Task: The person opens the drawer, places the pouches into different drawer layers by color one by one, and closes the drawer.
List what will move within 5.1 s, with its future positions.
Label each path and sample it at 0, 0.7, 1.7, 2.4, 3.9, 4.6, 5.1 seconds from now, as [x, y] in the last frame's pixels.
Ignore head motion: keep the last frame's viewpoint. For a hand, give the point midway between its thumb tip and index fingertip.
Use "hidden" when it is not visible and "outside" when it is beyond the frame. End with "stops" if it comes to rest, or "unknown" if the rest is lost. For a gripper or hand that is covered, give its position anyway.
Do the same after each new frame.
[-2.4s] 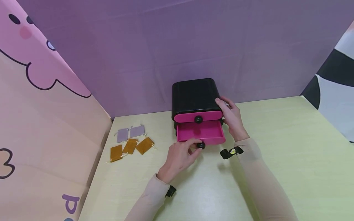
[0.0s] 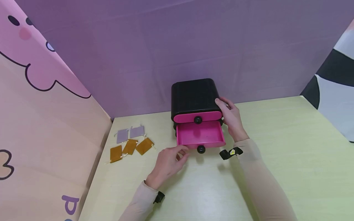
left hand: [194, 152] [187, 152] [164, 148] [158, 148] [153, 149] [153, 150] [156, 147]

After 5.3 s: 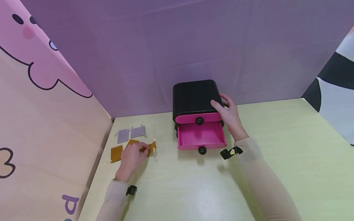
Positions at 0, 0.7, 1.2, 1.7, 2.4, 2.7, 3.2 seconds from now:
mustard drawstring pouch: [150, 148] [151, 146] [154, 145] [158, 144] [164, 143] [166, 143] [170, 142]
left hand: [157, 147] [158, 144] [160, 143] [164, 142] [170, 142] [172, 142] [175, 140]

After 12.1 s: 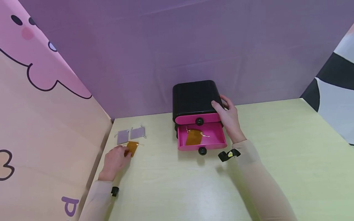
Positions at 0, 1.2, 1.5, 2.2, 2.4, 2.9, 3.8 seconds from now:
mustard drawstring pouch: [131, 149] [132, 150] [133, 150] [133, 151] [133, 151] [137, 151] [149, 145]
left hand: [138, 152] [138, 152] [139, 152] [138, 153] [138, 153] [141, 151] [154, 146]

